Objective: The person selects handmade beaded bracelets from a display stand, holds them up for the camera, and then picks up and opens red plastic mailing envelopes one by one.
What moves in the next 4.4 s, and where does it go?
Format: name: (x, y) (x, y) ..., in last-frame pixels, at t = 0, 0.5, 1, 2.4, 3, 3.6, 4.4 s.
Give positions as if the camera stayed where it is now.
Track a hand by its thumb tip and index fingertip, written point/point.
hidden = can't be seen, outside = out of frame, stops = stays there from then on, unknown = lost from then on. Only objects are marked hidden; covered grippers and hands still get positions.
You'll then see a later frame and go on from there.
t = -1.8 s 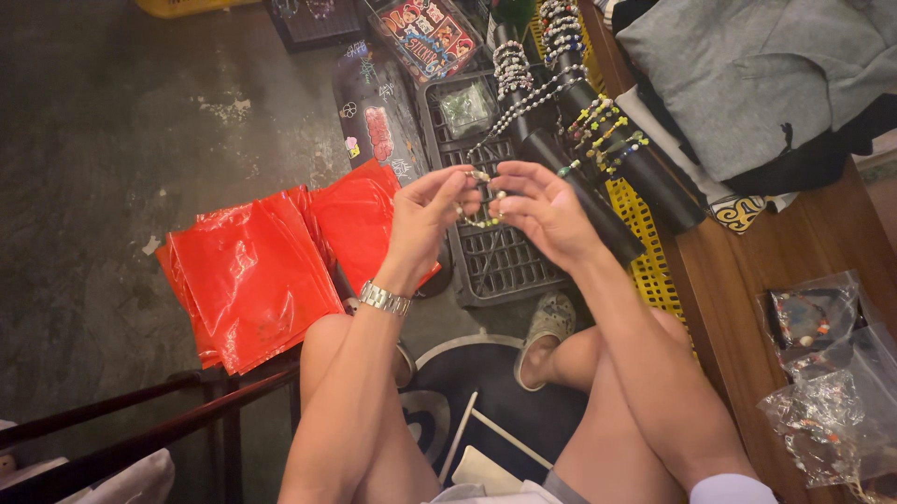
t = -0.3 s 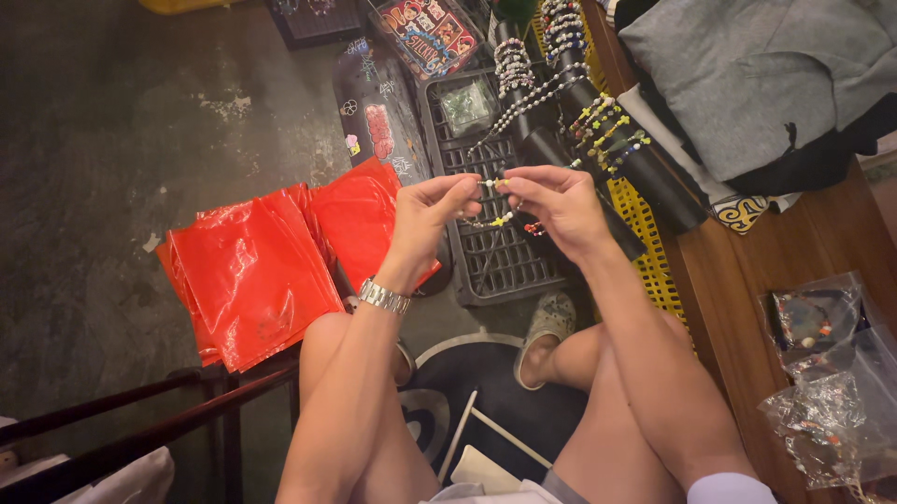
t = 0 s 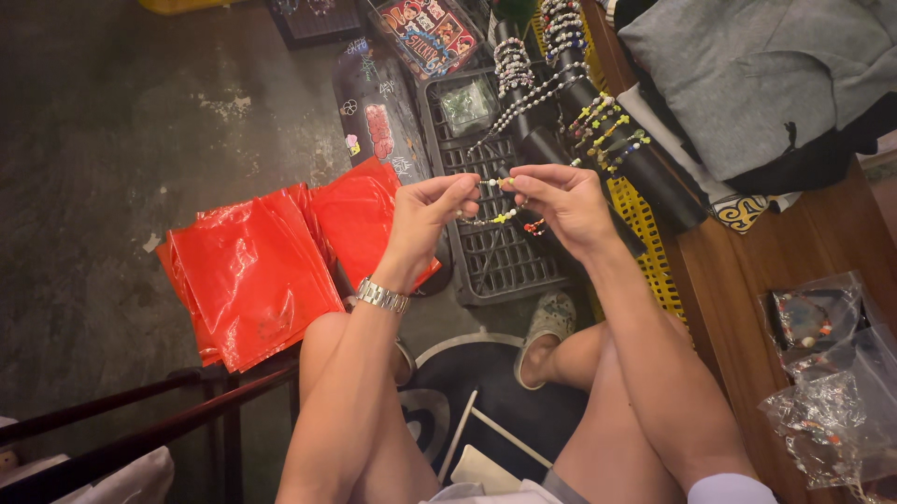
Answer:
beaded bracelet with yellow cross: (489, 202) (489, 216) (477, 200) (488, 216) (486, 204) (496, 219) (486, 204)
left hand: (471, 181)/(474, 174) (501, 206)/(495, 179) (456, 169)/(458, 170) (499, 207)/(498, 188) (474, 183)/(474, 174) (480, 194)/(484, 188) (464, 180)/(469, 177)
right hand: (515, 183)/(512, 170) (499, 194)/(497, 189) (495, 198)/(495, 179) (499, 197)/(502, 188) (505, 189)/(506, 176) stops

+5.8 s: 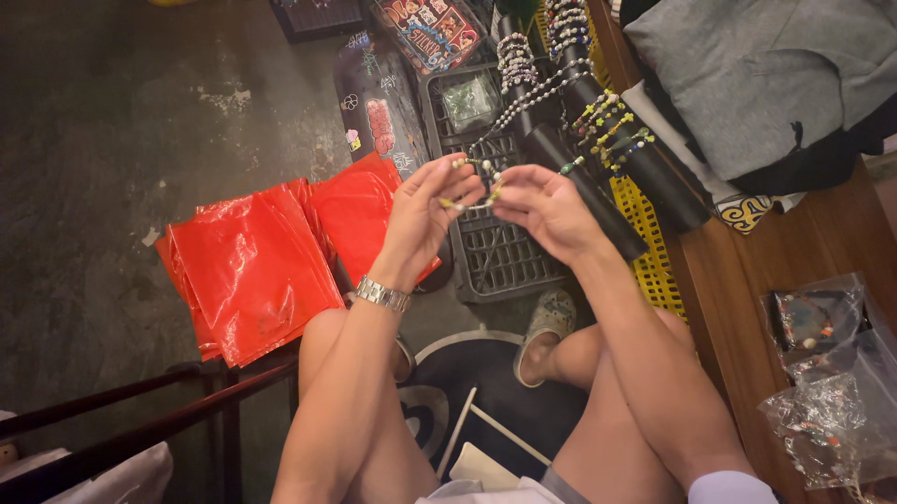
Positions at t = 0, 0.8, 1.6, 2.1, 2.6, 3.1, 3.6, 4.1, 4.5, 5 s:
beaded bracelet with yellow cross: (469, 185) (493, 205) (469, 194) (470, 197) (467, 197) (473, 194) (472, 192) (490, 202) (496, 203) (503, 196)
left hand: (446, 163)/(463, 152) (472, 182)/(480, 176) (441, 161)/(460, 153) (412, 169)/(483, 176) (383, 162)/(476, 158) (384, 160)/(485, 152) (380, 159)/(481, 148) (465, 216)/(499, 157) (422, 214)/(458, 131) (481, 198)/(477, 200)
right hand: (504, 194)/(501, 175) (513, 187)/(510, 172) (499, 197)/(494, 177) (465, 220)/(459, 205) (530, 164)/(526, 136) (558, 148)/(495, 173) (536, 154)/(492, 170) (544, 150)/(469, 170) (574, 150)/(476, 157) (518, 158)/(485, 148)

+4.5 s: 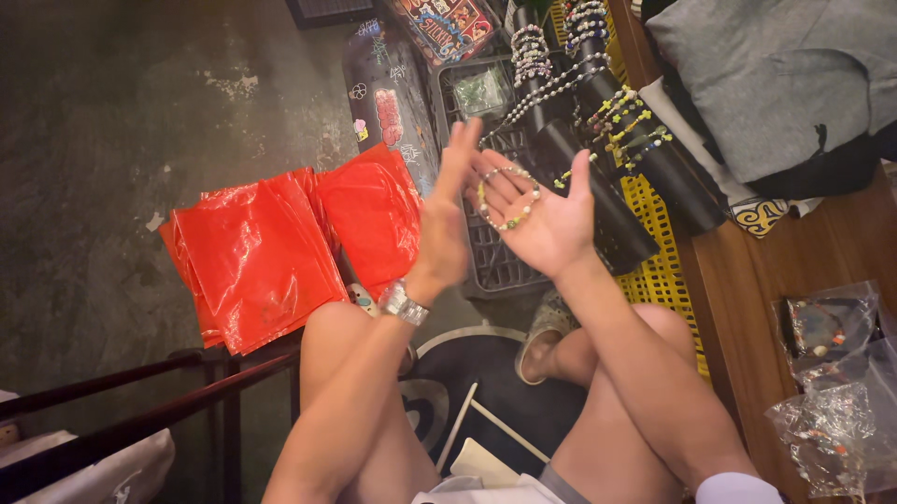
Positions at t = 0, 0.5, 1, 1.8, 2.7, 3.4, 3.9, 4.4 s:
beaded bracelet with yellow cross: (507, 199) (514, 192) (484, 182) (479, 174) (469, 195) (473, 198) (499, 196) (512, 204)
red plastic mailing bag: (373, 213) (373, 213) (373, 213) (373, 213) (373, 213) (364, 204) (362, 195) (348, 174)
left hand: (434, 208)/(473, 124) (492, 194)/(487, 195) (452, 168)/(458, 161) (390, 160)/(409, 156) (421, 211)/(393, 220) (413, 228)/(408, 229) (381, 209)/(378, 214) (322, 166)/(328, 179)
right hand: (590, 147)/(488, 151) (532, 153)/(498, 142) (516, 175)/(502, 162) (512, 158)/(491, 155) (495, 164)/(474, 169) (497, 168)/(477, 170) (515, 159)/(494, 162) (527, 166)/(507, 172)

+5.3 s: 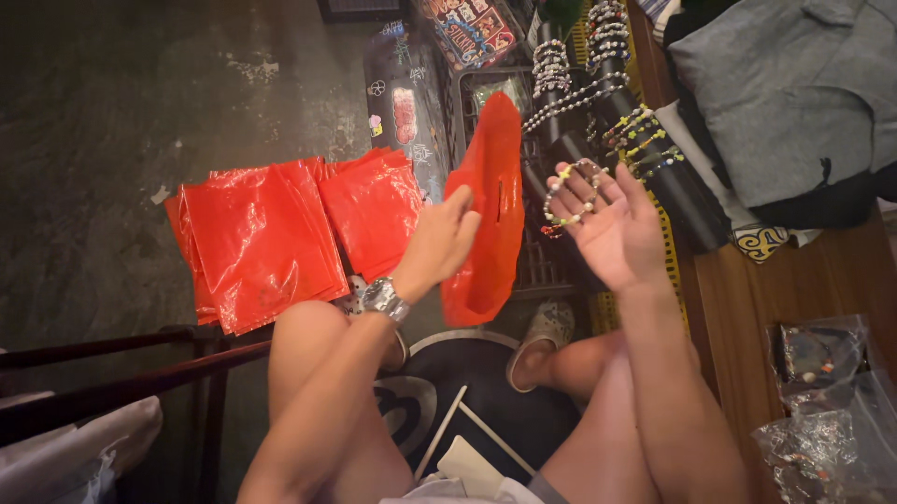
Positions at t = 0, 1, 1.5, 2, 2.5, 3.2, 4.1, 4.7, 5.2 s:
red plastic mailing bag: (486, 210) (511, 209) (471, 181) (430, 165) (521, 178) (505, 141) (435, 103) (329, 152) (284, 230)
left hand: (473, 217)/(470, 218) (506, 248)/(501, 239) (407, 174)/(408, 190) (376, 151)/(388, 161) (379, 127)/(364, 131) (372, 135)/(377, 130) (291, 114)/(276, 80) (219, 169)/(210, 152) (204, 243)/(196, 233)
right hand: (619, 163)/(583, 163) (524, 181)/(494, 189) (672, 176)/(587, 130) (463, 225)/(464, 237) (589, 188)/(587, 160) (572, 186)/(571, 166) (503, 177)/(502, 131) (355, 172)/(347, 129) (299, 223)/(306, 183)

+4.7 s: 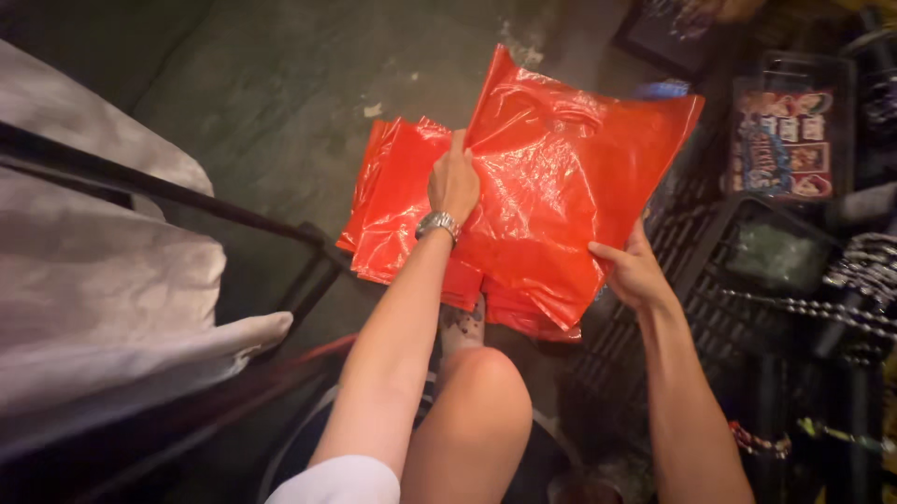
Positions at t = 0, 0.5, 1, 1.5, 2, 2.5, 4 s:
red plastic mailing bag: (561, 189) (451, 211) (429, 207) stops
red plastic mailing bag: (530, 311) (530, 311) (530, 311) (530, 311) (549, 237) (577, 235) (850, 455)
left hand: (469, 154)/(470, 132) (388, 185)/(386, 171) (372, 188)/(356, 187) (549, 245)/(540, 232) (582, 260)/(566, 257) (595, 257)/(586, 253) (665, 283)/(651, 286)
right hand: (589, 240)/(613, 195) (480, 227)/(506, 192) (474, 236)/(505, 212) (579, 279)/(596, 278) (574, 268)/(577, 268) (581, 267)/(588, 261) (831, 427)/(823, 415)

